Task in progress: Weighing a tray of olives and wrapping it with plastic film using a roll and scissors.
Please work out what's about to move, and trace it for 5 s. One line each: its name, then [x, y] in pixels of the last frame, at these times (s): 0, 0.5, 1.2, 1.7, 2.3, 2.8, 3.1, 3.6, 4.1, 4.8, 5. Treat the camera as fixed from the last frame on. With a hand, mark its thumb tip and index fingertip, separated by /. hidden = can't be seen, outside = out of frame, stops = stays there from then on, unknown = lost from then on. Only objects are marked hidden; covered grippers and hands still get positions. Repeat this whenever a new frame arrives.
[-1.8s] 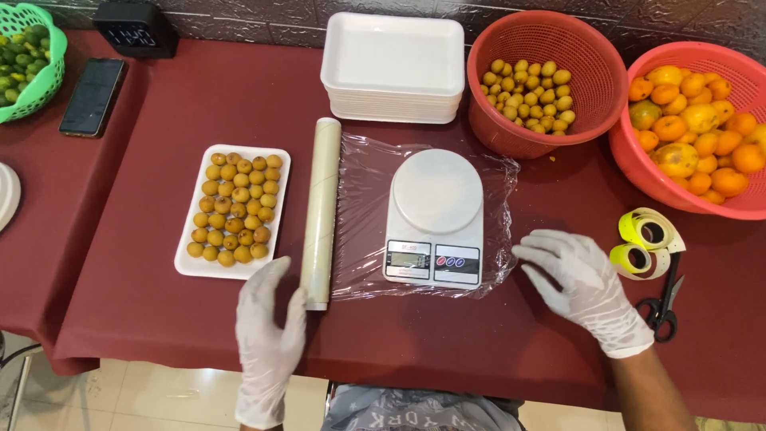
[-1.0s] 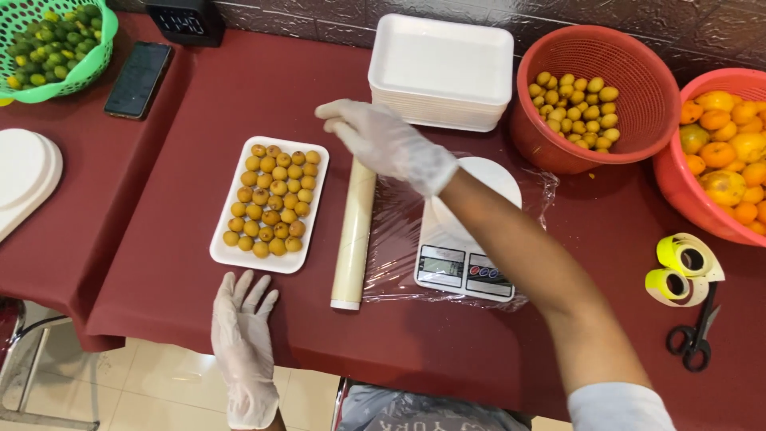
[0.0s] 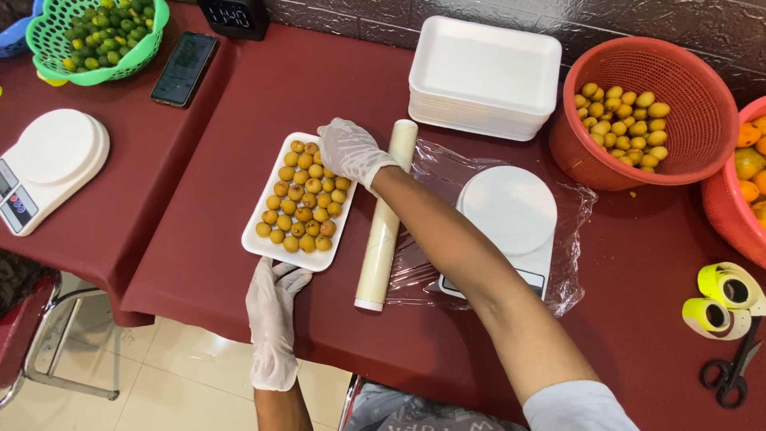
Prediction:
white foam tray of olives: [303, 201] [319, 196] [482, 203] [513, 213] [505, 214] stops
left hand: [267, 258]/[285, 248] [256, 253]/[272, 236] [412, 194]/[410, 191] [461, 182]/[453, 192] [459, 183]/[448, 192] [468, 180]/[457, 193] [468, 183]/[456, 190] [423, 183]/[422, 167] [405, 213]/[372, 192] [410, 219]/[381, 212] [407, 213]/[386, 210]
right hand: [328, 145]/[322, 142] [386, 138]/[375, 138] [597, 207]/[575, 194] [621, 243]/[601, 221] [606, 243]/[591, 223] [609, 246]/[593, 226] [607, 247]/[592, 226] [625, 236]/[622, 219] [581, 257]/[579, 219] [573, 261]/[572, 224] [572, 261]/[572, 224]

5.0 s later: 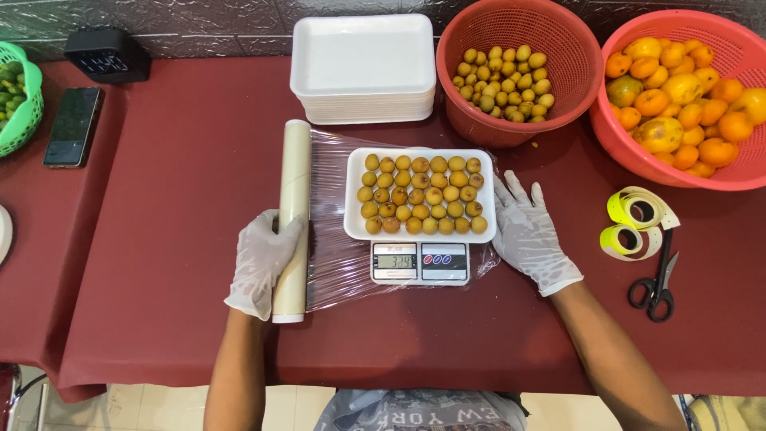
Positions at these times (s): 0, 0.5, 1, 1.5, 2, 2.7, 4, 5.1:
roll of plastic film: [292, 220] [284, 216] [275, 211] [259, 212] [252, 209] [232, 219] [192, 228] [162, 228]
left hand: [307, 219]/[293, 220] [312, 225]/[297, 223] [294, 199]/[290, 216] [286, 202]/[275, 211] [270, 194]/[267, 207] [249, 204]/[250, 217] [220, 215]/[211, 226] [169, 214]/[188, 222]

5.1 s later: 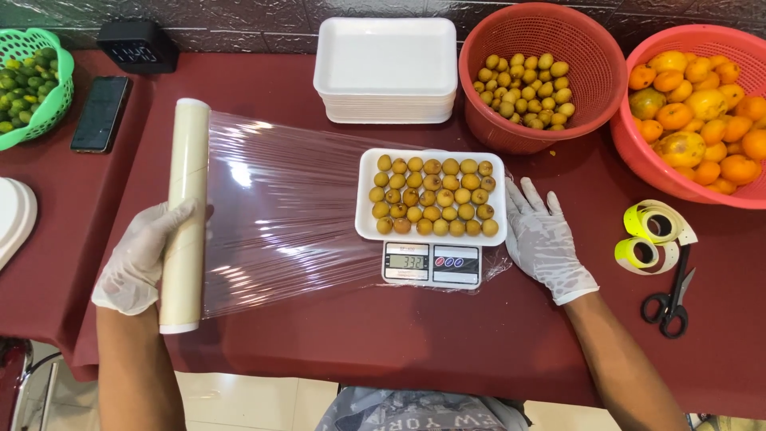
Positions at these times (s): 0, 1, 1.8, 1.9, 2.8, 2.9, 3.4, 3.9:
roll of plastic film: [186, 214] [227, 178] [332, 173] [303, 164] [199, 216] [200, 217] [181, 221] [155, 208]
left hand: [194, 200]/[209, 210] [226, 167]/[243, 177] [349, 167]/[345, 166] [321, 163]/[318, 162] [206, 202]/[202, 213] [206, 204]/[204, 212] [202, 216]/[195, 223] [152, 206]/[162, 202]

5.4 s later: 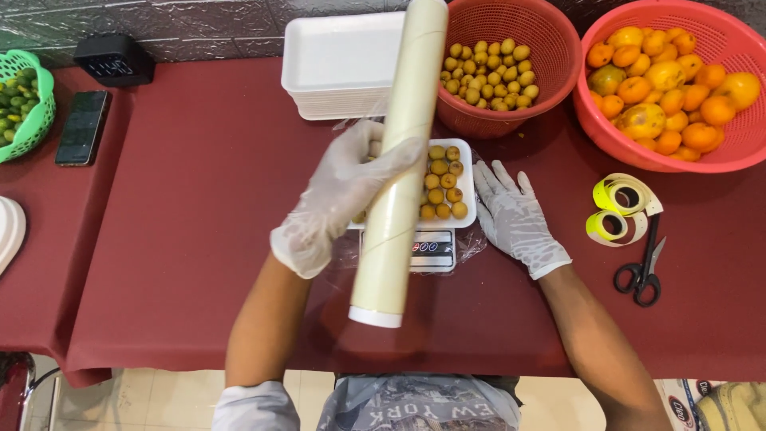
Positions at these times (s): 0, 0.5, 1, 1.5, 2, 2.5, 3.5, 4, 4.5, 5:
white foam tray of olives: [413, 183] [413, 183] [413, 183] [413, 183] [413, 183] [413, 183] [396, 190] [388, 194] stops
roll of plastic film: [403, 156] [458, 169] [471, 178] [477, 183] [490, 181] [494, 187] [505, 189] [503, 192] [509, 193] [515, 202]
left hand: [423, 146]/[401, 148] [479, 157]/[449, 160] [500, 178]/[464, 173] [475, 174]/[475, 176] [367, 249]/[372, 255] [315, 190]/[319, 188] [329, 188]/[336, 193] [320, 193]/[327, 197] stops
right hand: [476, 205]/[473, 171] [479, 202]/[476, 168] [517, 177]/[499, 153] [481, 206]/[478, 170] [496, 213]/[480, 174] [498, 197]/[478, 185] [508, 193]/[497, 182] [494, 195]/[494, 181] [513, 190]/[506, 184] [511, 192]/[508, 185]

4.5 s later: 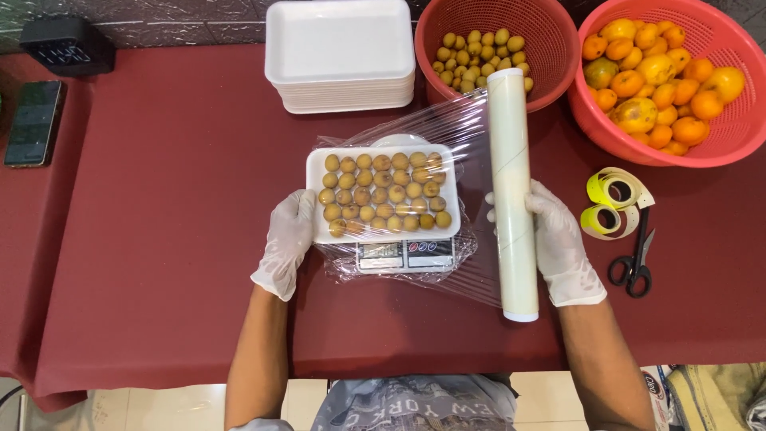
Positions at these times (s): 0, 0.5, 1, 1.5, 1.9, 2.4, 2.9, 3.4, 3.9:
roll of plastic film: [513, 194] [519, 203] [520, 214] [514, 238] [513, 235] [509, 228] [508, 228] [508, 226] [503, 223]
left hand: [313, 194]/[317, 196] [309, 193]/[315, 196] [304, 194]/[311, 196] [303, 192]/[311, 198] [304, 193]/[311, 198] [306, 188]/[311, 193] [305, 178]/[307, 178] stops
right hand: [518, 192]/[509, 185] [516, 192]/[510, 184] [506, 205]/[510, 192] [507, 218]/[505, 213] [507, 203]/[494, 205] [509, 202]/[499, 201] [510, 201]/[499, 201] [510, 202]/[500, 199] [493, 200]/[495, 197]

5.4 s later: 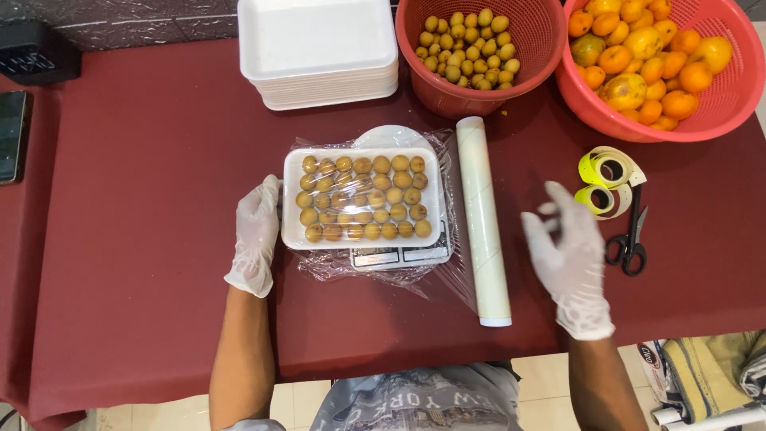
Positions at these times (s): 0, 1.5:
right hand: [528, 217]/[550, 185] [632, 259]/[640, 246]

